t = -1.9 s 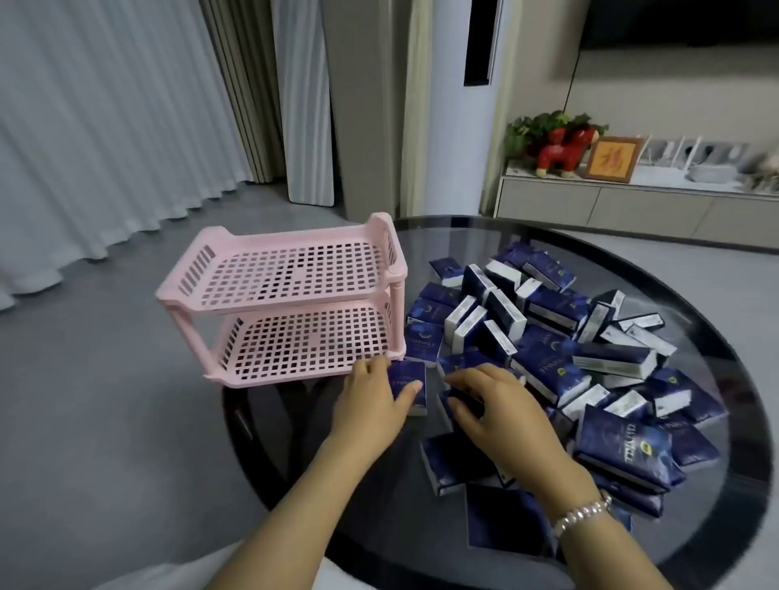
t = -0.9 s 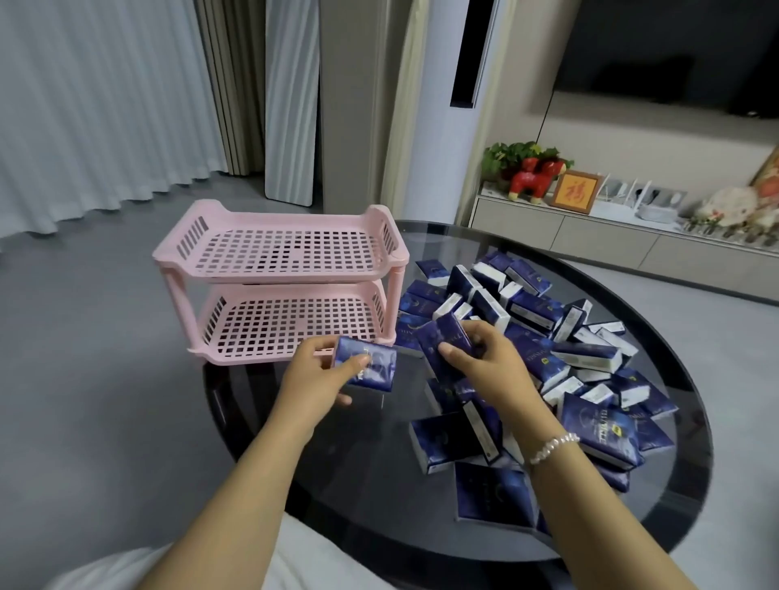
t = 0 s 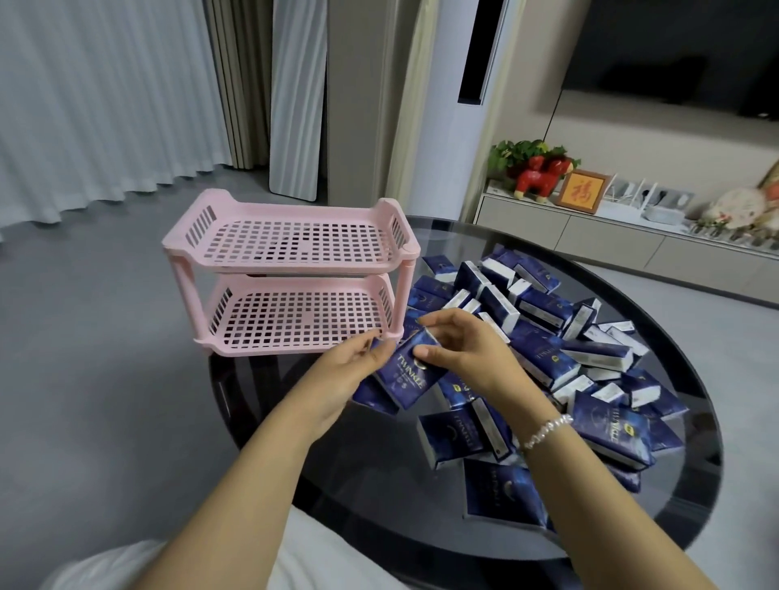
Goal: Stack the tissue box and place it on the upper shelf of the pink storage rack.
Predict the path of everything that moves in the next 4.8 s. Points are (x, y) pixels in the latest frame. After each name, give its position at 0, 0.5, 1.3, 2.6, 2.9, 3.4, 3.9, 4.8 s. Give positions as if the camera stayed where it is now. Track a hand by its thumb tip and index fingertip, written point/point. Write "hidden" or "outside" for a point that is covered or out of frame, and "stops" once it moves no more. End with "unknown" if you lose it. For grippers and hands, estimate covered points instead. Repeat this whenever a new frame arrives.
blue tissue pack: (374, 393) (367, 396) (344, 395) (377, 344) (379, 344) (396, 240) (369, 176) (370, 183)
blue tissue pack: (409, 367) (384, 369) (351, 366) (380, 359) (382, 357) (402, 250) (372, 183) (372, 190)
blue tissue pack: (452, 435) (452, 435) (414, 407) (385, 394) (384, 390) (402, 298) (371, 219) (372, 224)
left hand: (395, 343)/(407, 337) (385, 368)/(394, 343) (353, 363)/(361, 349) (381, 393)/(348, 326) (385, 388)/(358, 322) (406, 294)/(398, 231) (365, 214)/(364, 169) (370, 208)/(344, 162)
right hand: (410, 350)/(416, 322) (408, 343)/(394, 330) (389, 399)/(409, 380) (392, 393)/(388, 327) (390, 386)/(389, 332) (415, 284)/(411, 220) (377, 204)/(385, 164) (381, 209)/(386, 164)

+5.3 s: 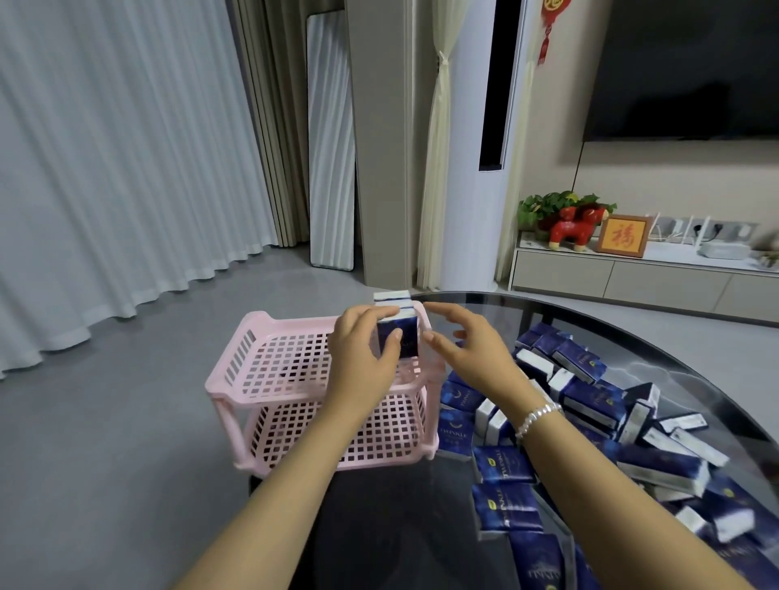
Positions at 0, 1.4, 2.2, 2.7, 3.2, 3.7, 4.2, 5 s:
blue tissue pack: (506, 509) (467, 500) (446, 510) (447, 555) outside outside outside outside
blue tissue pack: (537, 560) (519, 557) (485, 475) (456, 500) (442, 546) (401, 523) (416, 525) outside
blue tissue pack: outside outside outside outside outside (481, 577) (495, 552) (474, 582)
left hand: (395, 330)/(398, 307) (457, 499)/(439, 472) (428, 485)/(432, 456) (444, 502)/(443, 477) (440, 556)/(435, 534) (396, 534)/(381, 522) (415, 521)/(400, 515) (474, 561)/(482, 537)
right hand: (422, 329)/(423, 297) (509, 561)/(518, 499) (500, 481)/(498, 477) (501, 559)/(504, 527) outside outside/(481, 554) (501, 564)/(499, 519) (478, 556)/(455, 496)

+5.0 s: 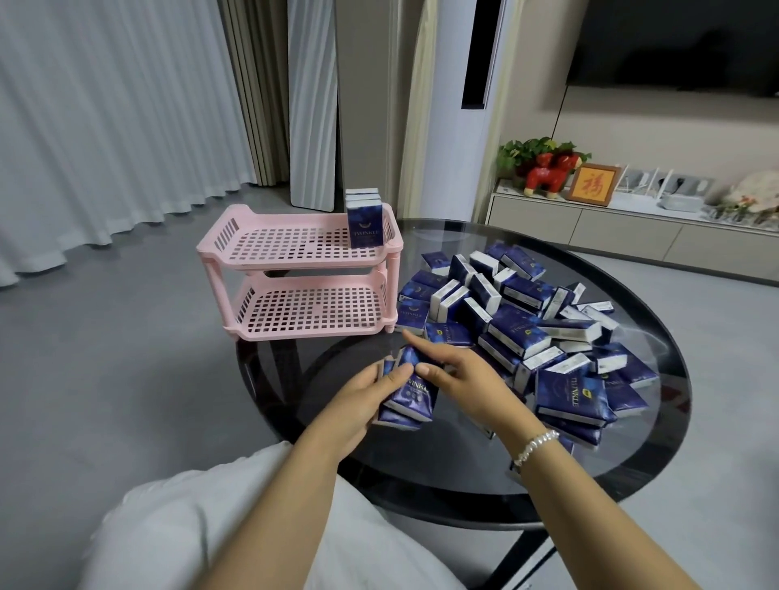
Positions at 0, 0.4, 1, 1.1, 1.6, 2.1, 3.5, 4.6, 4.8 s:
blue tissue pack: (392, 423) (409, 427) (407, 417) (403, 415) (378, 404) (389, 403) (398, 324) (363, 182) (361, 183)
blue tissue pack: (389, 411) (410, 419) (410, 411) (406, 409) (381, 399) (387, 396) (402, 335) (365, 189) (362, 191)
blue tissue pack: (413, 387) (422, 385) (417, 376) (412, 374) (392, 367) (383, 358) (404, 346) (364, 197) (361, 199)
blue tissue pack: (490, 413) (490, 413) (477, 406) (469, 405) (450, 370) (410, 367) (412, 379) (361, 211) (359, 214)
left hand: (411, 362)/(421, 358) (422, 374)/(431, 363) (414, 368)/(420, 362) (410, 366)/(413, 359) (394, 355)/(367, 342) (405, 346)/(388, 337) (410, 383)/(387, 319) (363, 228)/(350, 182) (360, 232)/(343, 179)
right hand: (416, 364)/(402, 326) (447, 357)/(431, 327) (475, 413)/(464, 378) (466, 410)/(456, 376) (452, 361)/(457, 343) (412, 348)/(406, 331) (416, 377)/(404, 321) (365, 215)/(369, 179) (365, 220)/(369, 176)

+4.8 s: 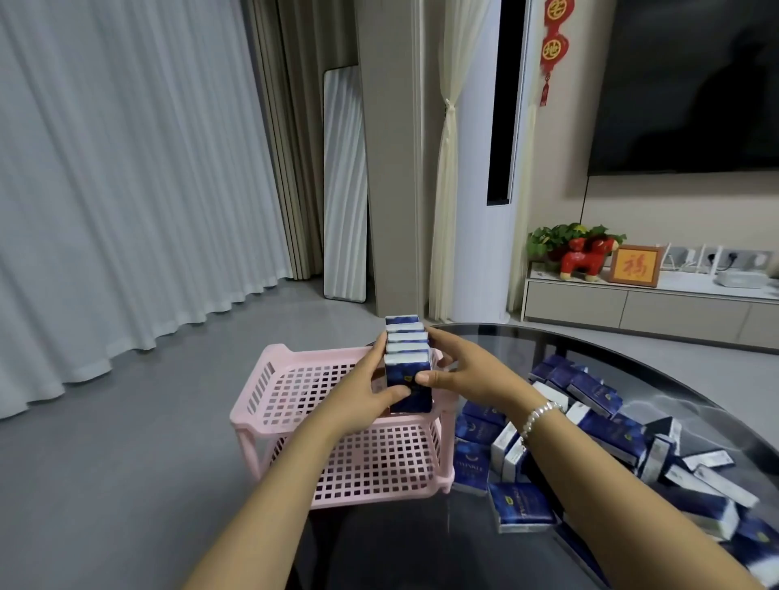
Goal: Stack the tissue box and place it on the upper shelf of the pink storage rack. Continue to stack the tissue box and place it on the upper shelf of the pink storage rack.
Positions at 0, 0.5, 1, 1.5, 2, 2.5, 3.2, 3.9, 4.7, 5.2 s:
blue tissue pack: (405, 328) (408, 344) (410, 344) (414, 342) (414, 344) (417, 347) (407, 350) stops
blue tissue pack: (407, 338) (410, 352) (412, 352) (414, 350) (414, 353) (419, 359) (407, 358) stops
blue tissue pack: (407, 348) (411, 361) (412, 362) (410, 360) (408, 363) (421, 370) (408, 366) stops
blue tissue pack: (409, 382) (413, 389) (415, 392) (413, 394) (412, 394) (421, 393) (411, 393) stops
left hand: (407, 385)/(385, 324) (414, 396)/(407, 336) (404, 354)/(404, 331) (409, 329)/(404, 309) (399, 339)/(400, 316) (410, 353)/(421, 333) outside/(608, 568) outside/(568, 574) outside outside
right hand: (413, 375)/(413, 320) (419, 387)/(413, 338) (423, 357)/(414, 335) (407, 357)/(416, 321) (409, 359)/(418, 330) (441, 356)/(436, 334) outside outside outside outside

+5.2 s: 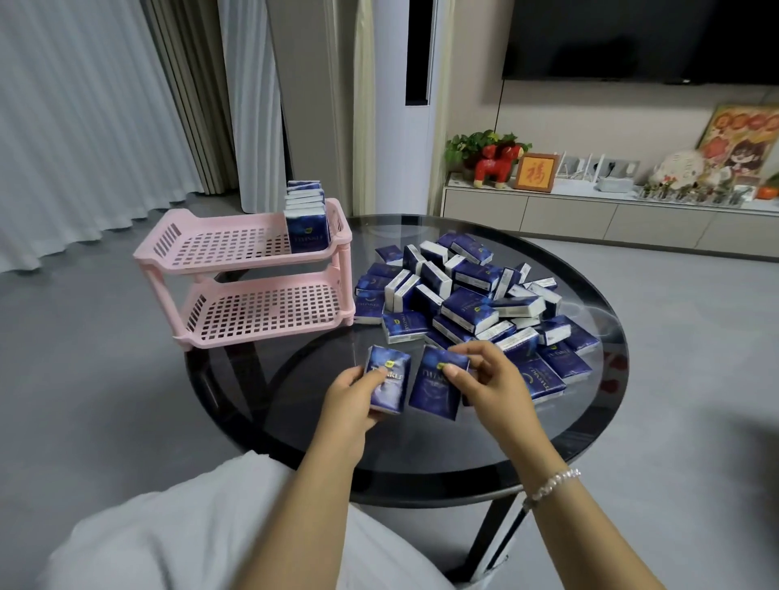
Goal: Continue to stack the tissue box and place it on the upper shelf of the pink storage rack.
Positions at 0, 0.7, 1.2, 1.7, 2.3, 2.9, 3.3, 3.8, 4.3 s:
blue tissue pack: (387, 378) (409, 397) (397, 395) (376, 357) (428, 384) (405, 371) (392, 379) (395, 391) (393, 380)
blue tissue pack: (438, 382) (414, 365) (402, 365) (400, 365) (414, 348) (405, 366) (395, 373) (400, 383) (381, 341)
blue tissue pack: (486, 380) (486, 380) (457, 396) (453, 362) (438, 349) (411, 339) (399, 343) (402, 369) (388, 333)
blue tissue pack: (469, 311) (469, 311) (469, 311) (469, 311) (469, 311) (465, 306) (453, 305) (428, 341) (413, 340)
left hand: (385, 372)/(387, 367) (411, 364)/(407, 354) (400, 361)/(394, 351) (401, 360)/(397, 348) (434, 350)/(421, 343) (415, 337)/(391, 336) (397, 337)/(383, 336) (397, 344)/(404, 340) (422, 355)/(406, 325)
right hand: (440, 366)/(448, 357) (464, 348)/(461, 326) (454, 410)/(448, 361) (455, 359)/(449, 327) (440, 342)/(439, 315) (460, 318)/(480, 317) (455, 320)/(465, 295) (451, 332)/(422, 297) (418, 330)/(407, 326)

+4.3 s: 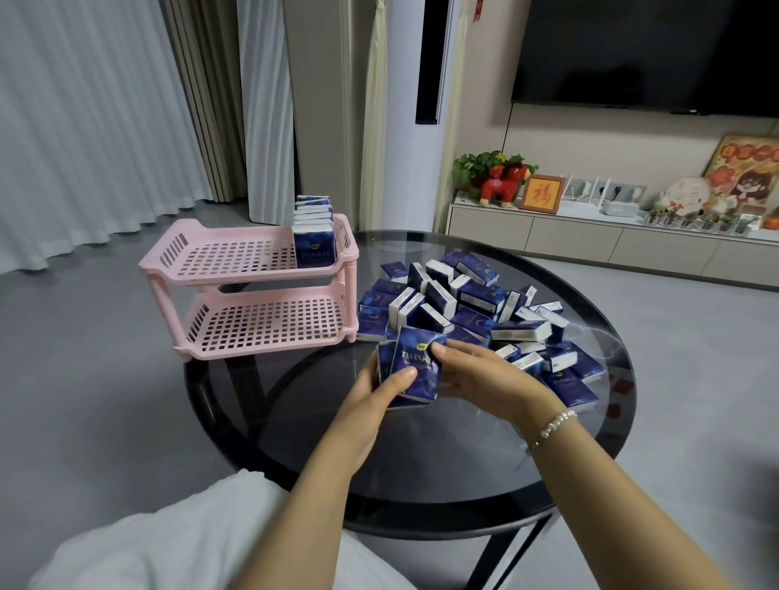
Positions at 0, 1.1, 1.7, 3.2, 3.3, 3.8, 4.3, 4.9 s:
blue tissue pack: (396, 404) (384, 328) (297, 187) (277, 198) stops
blue tissue pack: (385, 362) (389, 338) (300, 194) (278, 204) stops
blue tissue pack: (391, 353) (392, 349) (300, 199) (277, 209) stops
blue tissue pack: (416, 362) (397, 384) (305, 239) (279, 235) stops
left hand: (426, 379)/(410, 346) (406, 382)/(387, 319) (309, 230)/(300, 176) (280, 226)/(261, 187) (277, 221)/(260, 187) (325, 236)/(334, 220) (438, 341)/(446, 330) (494, 356)/(489, 336)
right hand: (423, 353)/(411, 347) (405, 380)/(394, 323) (307, 224)/(307, 178) (274, 209)/(273, 187) (274, 204)/(273, 185) (346, 220)/(336, 210) (477, 348)/(466, 338) (516, 390)/(522, 359)

